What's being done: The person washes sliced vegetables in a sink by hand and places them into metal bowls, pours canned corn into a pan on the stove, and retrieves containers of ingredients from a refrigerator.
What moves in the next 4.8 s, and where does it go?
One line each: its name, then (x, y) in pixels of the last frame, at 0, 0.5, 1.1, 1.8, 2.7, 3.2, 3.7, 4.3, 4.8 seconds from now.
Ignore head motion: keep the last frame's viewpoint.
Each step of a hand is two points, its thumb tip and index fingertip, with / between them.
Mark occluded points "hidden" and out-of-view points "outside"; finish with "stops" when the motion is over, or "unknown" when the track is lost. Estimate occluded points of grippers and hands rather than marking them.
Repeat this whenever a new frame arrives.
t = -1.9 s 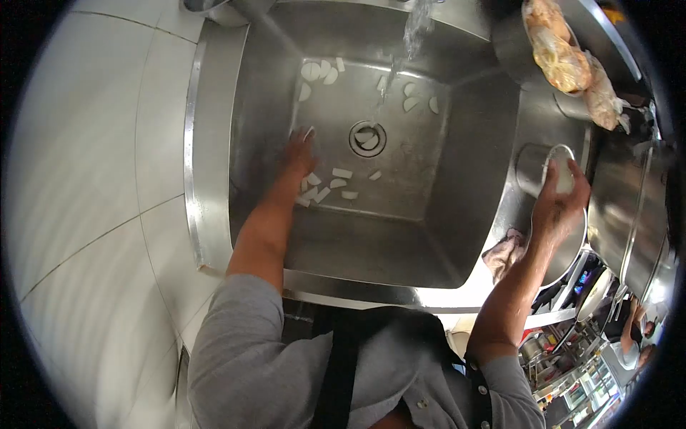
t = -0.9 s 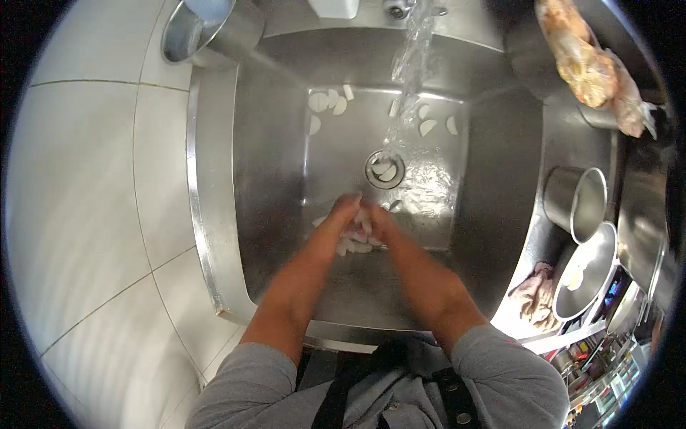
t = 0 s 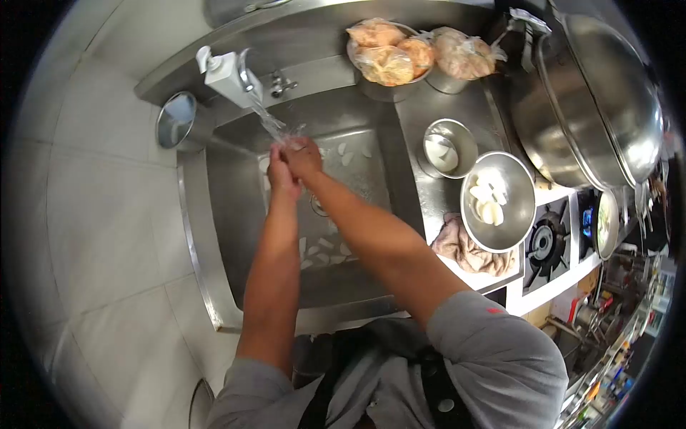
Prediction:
handful of white radish slices: (289, 153) (286, 160) (441, 145) (441, 153) stops
handful of white radish slices: (271, 161) (271, 161) (271, 161) (271, 161) (271, 158) (282, 169) (273, 197) (271, 172) (279, 177)
left hand: (274, 144)/(287, 138) (262, 136)/(275, 129) (286, 241)/(285, 242) (259, 151)/(261, 150) (268, 156)/(260, 149) (286, 173)/(275, 163) (273, 192)/(267, 187) (275, 174)/(265, 164) (281, 177)/(276, 172)
right hand: (285, 146)/(296, 140) (273, 138)/(270, 138) (428, 146)/(441, 134) (298, 149)/(288, 150) (339, 194)/(344, 193) (349, 201)/(356, 200) (315, 189)/(319, 193) (304, 142)/(308, 141) (346, 179)/(350, 179)

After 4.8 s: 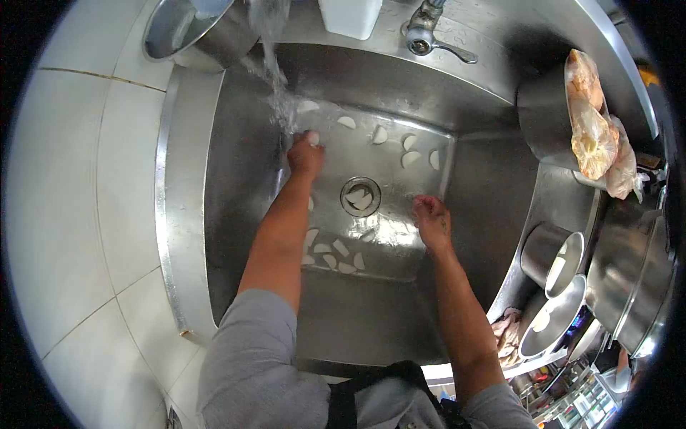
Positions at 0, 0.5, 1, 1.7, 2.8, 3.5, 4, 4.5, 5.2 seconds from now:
handful of white radish slices: (311, 139) (292, 123) (525, 312) (574, 283) hidden hidden hidden hidden hidden
handful of white radish slices: (408, 149) (408, 149) (408, 149) (408, 149) (369, 141) (368, 155) (370, 174) (575, 284) (564, 263)
left hand: (317, 143)/(311, 132) (285, 105)/(287, 104) (552, 330)/(563, 297) (295, 242)/(280, 228) (357, 140)/(352, 125) (356, 162)/(353, 145) (347, 159)/(341, 148) (567, 319)/(592, 279) (534, 209)/(543, 185)
right hand: (416, 201)/(417, 199) (381, 218)/(381, 212) (560, 297)/(537, 286) (554, 297)/(568, 287) (381, 163)/(386, 151) (384, 173)/(384, 155) (402, 179)/(402, 174) (593, 297)/(593, 277) (560, 334)/(575, 314)

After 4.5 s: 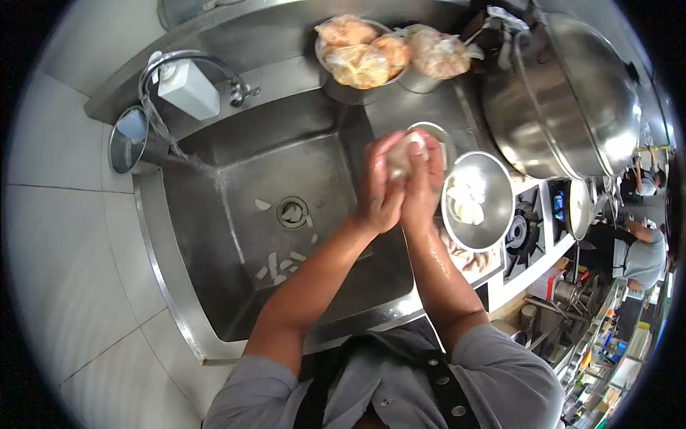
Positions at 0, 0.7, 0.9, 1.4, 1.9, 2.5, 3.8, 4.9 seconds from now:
handful of white radish slices: (405, 153) (423, 152) (423, 152) (423, 152) (423, 152) (423, 152) (423, 152) hidden
handful of white radish slices: (280, 266) (280, 266) (280, 266) (289, 266) (239, 178) (255, 188) (274, 206) (440, 143)
left hand: (401, 176)/(396, 137) (336, 136)/(333, 119) (243, 183)/(240, 179) (284, 270)/(261, 274) (249, 226)/(235, 225) (256, 206)/(243, 206) (279, 212)/(273, 194) (439, 152)/(438, 124)
right hand: (416, 147)/(411, 137) (404, 189)/(408, 169) (326, 212)/(325, 204) (303, 263)/(309, 257) (282, 210)/(283, 194) (274, 221)/(281, 203) (272, 217)/(276, 195) (452, 148)/(455, 126)

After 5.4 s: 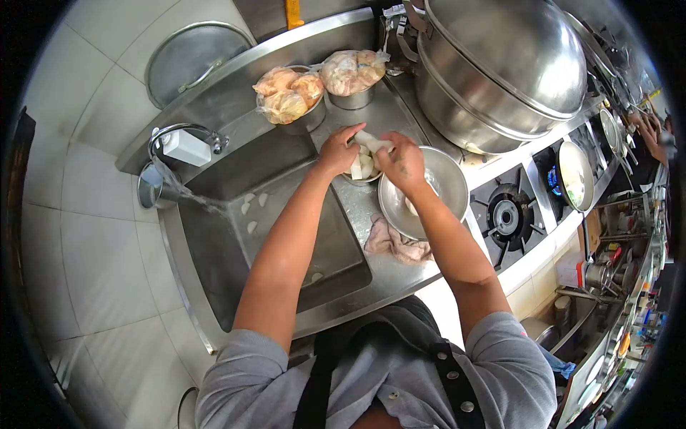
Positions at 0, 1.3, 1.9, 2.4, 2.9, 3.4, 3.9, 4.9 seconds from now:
handful of white radish slices: (252, 204) (252, 204) (252, 204) (252, 198) (257, 217) (277, 240) (272, 257) (293, 299)
left hand: (359, 144)/(362, 125) (173, 171)/(178, 168) (255, 233)/(254, 223) (259, 201)/(250, 189) (259, 215)/(255, 211) (276, 238)/(271, 234) (271, 255)/(266, 252) (301, 292)/(301, 293)
right hand: (384, 150)/(387, 140) (269, 200)/(271, 199) (297, 240)/(297, 231) (287, 235)/(281, 229) (294, 230)/(289, 227) (299, 243)/(300, 245) (305, 281)/(304, 271) (287, 253)/(286, 249)

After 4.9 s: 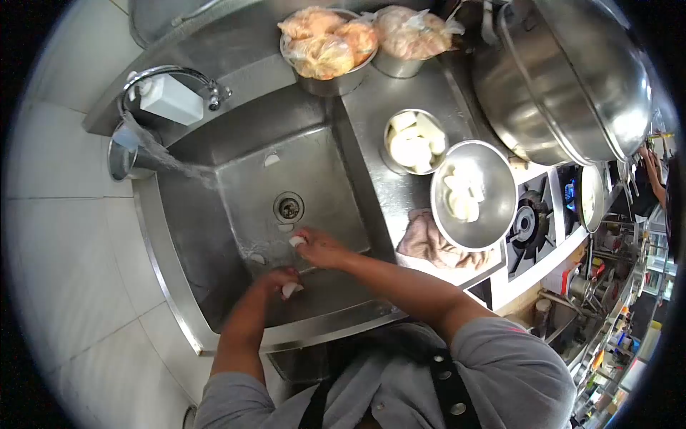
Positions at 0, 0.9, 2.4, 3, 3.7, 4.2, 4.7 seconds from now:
handful of white radish slices: (290, 289) (385, 125) (440, 108) (426, 118) (414, 131) stops
handful of white radish slices: hidden hidden hidden hidden (285, 232) (294, 237) (324, 216)
left hand: (302, 284)/(301, 284) (395, 116)/(382, 105) (424, 98)/(416, 93) (424, 123)/(422, 112) (250, 239)/(238, 233) (262, 249)/(258, 242) (283, 280)/(273, 267)
right hand: (298, 247)/(296, 240) (420, 131)/(417, 105) (460, 121)/(471, 99) (436, 132)/(446, 115) (296, 218)/(293, 209) (304, 248)/(296, 243) (323, 232)/(324, 224)

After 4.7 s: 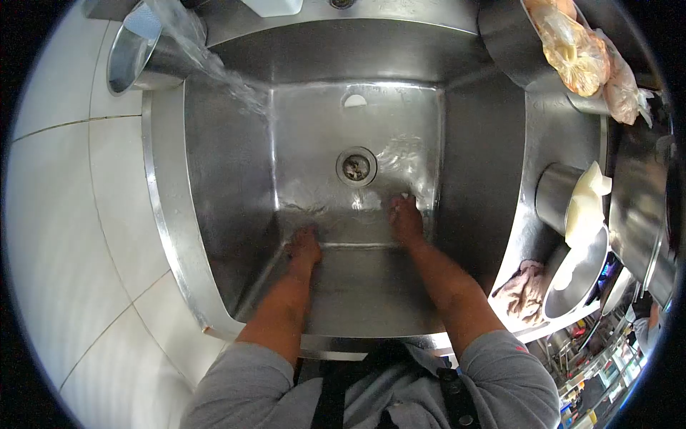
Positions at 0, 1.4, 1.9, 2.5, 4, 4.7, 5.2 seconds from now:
handful of white radish slices: (404, 199) (409, 240) (474, 301) (619, 211) (611, 226) hidden hidden
left hand: (318, 247)/(310, 228) (372, 139)/(371, 132) (396, 172)/(393, 165) (371, 213)/(367, 197) (629, 200)/(624, 189) (623, 222)/(623, 198) (622, 229)/(625, 213)
right hand: (392, 214)/(397, 206) (403, 246)/(408, 245) (472, 311)/(475, 298) (618, 220)/(624, 199) (630, 227)/(628, 211) (625, 222)/(619, 196) (630, 232)/(623, 200)

